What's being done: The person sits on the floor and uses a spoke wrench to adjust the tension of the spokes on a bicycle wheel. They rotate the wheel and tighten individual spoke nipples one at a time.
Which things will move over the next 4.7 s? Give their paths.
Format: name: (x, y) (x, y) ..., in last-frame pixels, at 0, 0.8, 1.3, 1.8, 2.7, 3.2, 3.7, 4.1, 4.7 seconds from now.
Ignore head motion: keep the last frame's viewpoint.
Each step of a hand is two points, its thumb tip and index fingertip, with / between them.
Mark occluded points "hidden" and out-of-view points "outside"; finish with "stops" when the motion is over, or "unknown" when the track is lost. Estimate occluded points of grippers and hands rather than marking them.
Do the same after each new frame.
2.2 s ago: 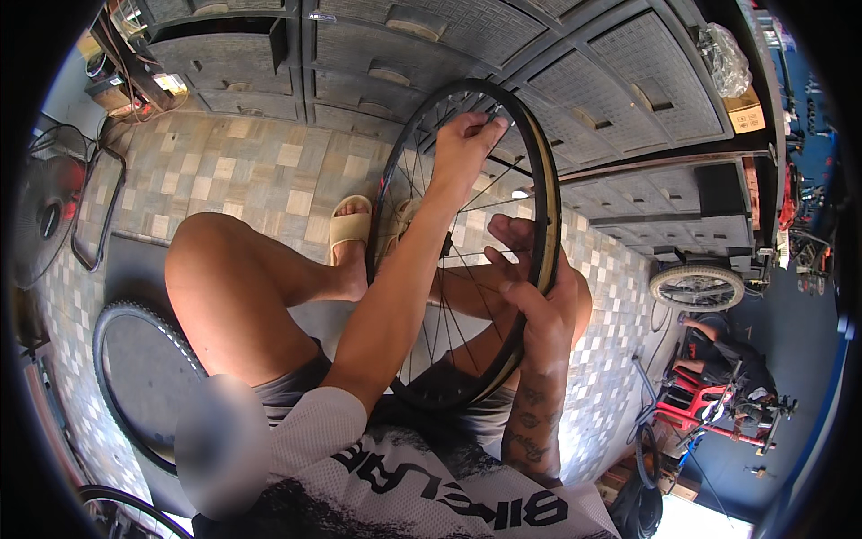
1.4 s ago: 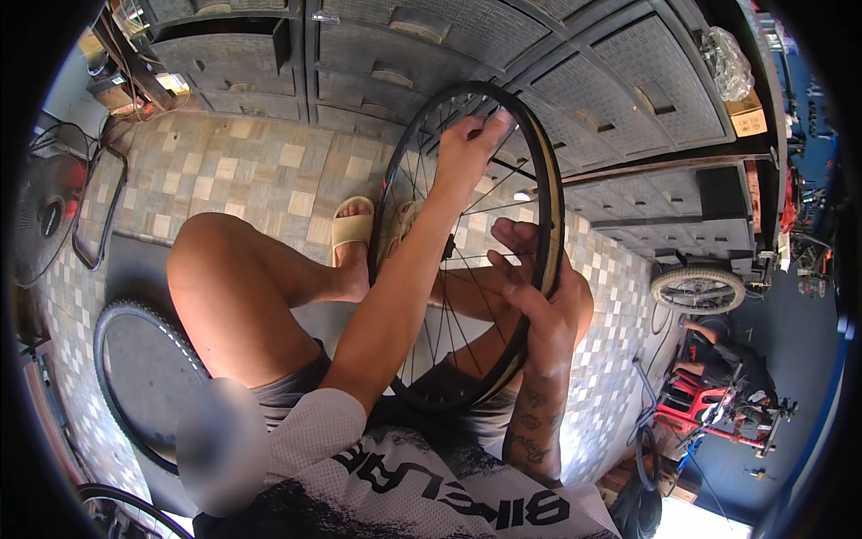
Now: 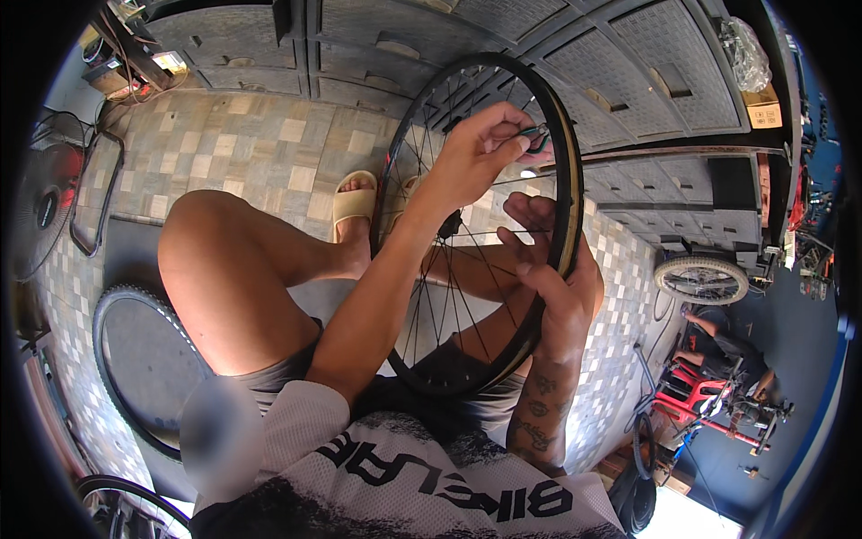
small teal spoke wrench: (533, 136) (536, 141) (529, 133) (516, 94) (511, 103) (515, 101) (510, 100) (506, 94) (500, 99)
left hand: (527, 142)/(534, 128) (533, 137)/(547, 127) (537, 147)/(542, 136) (531, 106)/(508, 98) (511, 108)/(504, 104) (508, 100)/(502, 105) (516, 101)/(504, 98) (518, 105)/(501, 95) (501, 93)/(498, 97)
right hand: (527, 270)/(535, 199) (523, 269)/(532, 202) (524, 264)/(530, 201) (534, 181)/(524, 132) (537, 172)/(524, 128) (537, 171)/(524, 126) (535, 169)/(524, 124) (533, 166)/(522, 124) (530, 163)/(517, 119)

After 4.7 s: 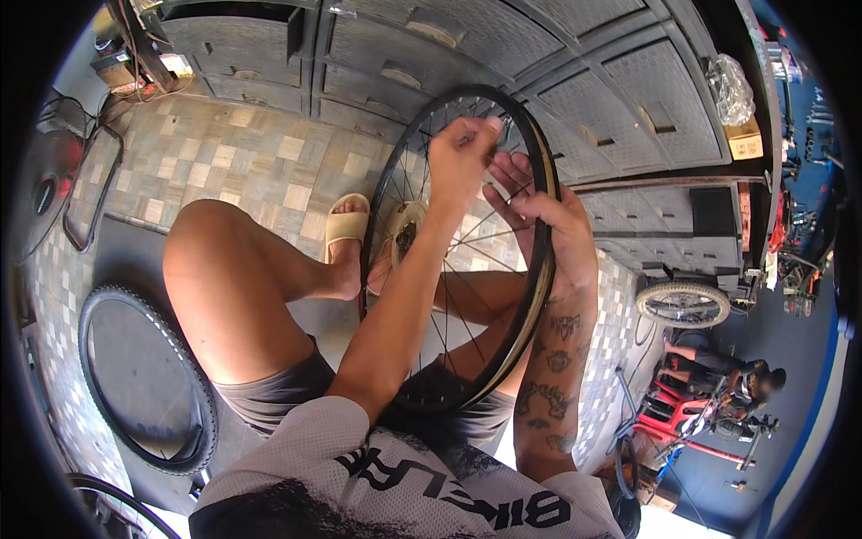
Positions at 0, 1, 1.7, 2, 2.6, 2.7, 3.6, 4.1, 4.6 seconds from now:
small teal spoke wrench: (496, 133) (491, 138) (490, 130) (497, 131) (473, 120) (464, 121) (491, 129) (503, 142) (506, 140)
left hand: (497, 129)/(493, 131) (497, 128)/(488, 134) (508, 130)/(496, 129) (504, 132)/(498, 132) (485, 132)/(471, 120) (476, 126)/(459, 119) (494, 143)/(485, 142) (499, 140)/(501, 136) (512, 135)/(518, 131)
right hand: (521, 198)/(511, 156) (521, 196)/(511, 154) (516, 196)/(509, 156) (516, 192)/(507, 156) (512, 239)/(566, 200) (506, 273)/(544, 223) (537, 233)/(557, 187) unknown

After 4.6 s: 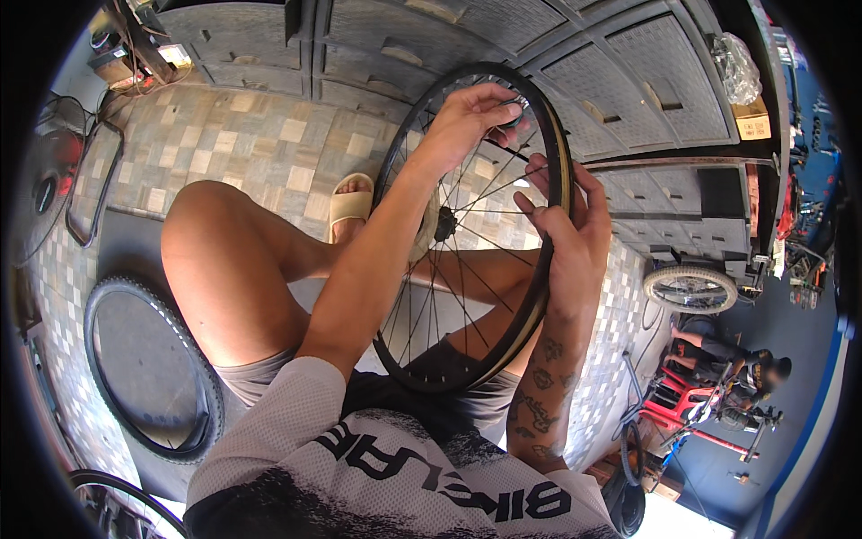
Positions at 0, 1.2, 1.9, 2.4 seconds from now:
left hand: (516, 109)/(522, 105) (510, 116)/(503, 101) (504, 113)/(494, 110) (507, 109)/(495, 107)
right hand: (546, 207)/(565, 161) (534, 193)/(546, 148) (534, 194)/(546, 149) (542, 194)/(553, 154)

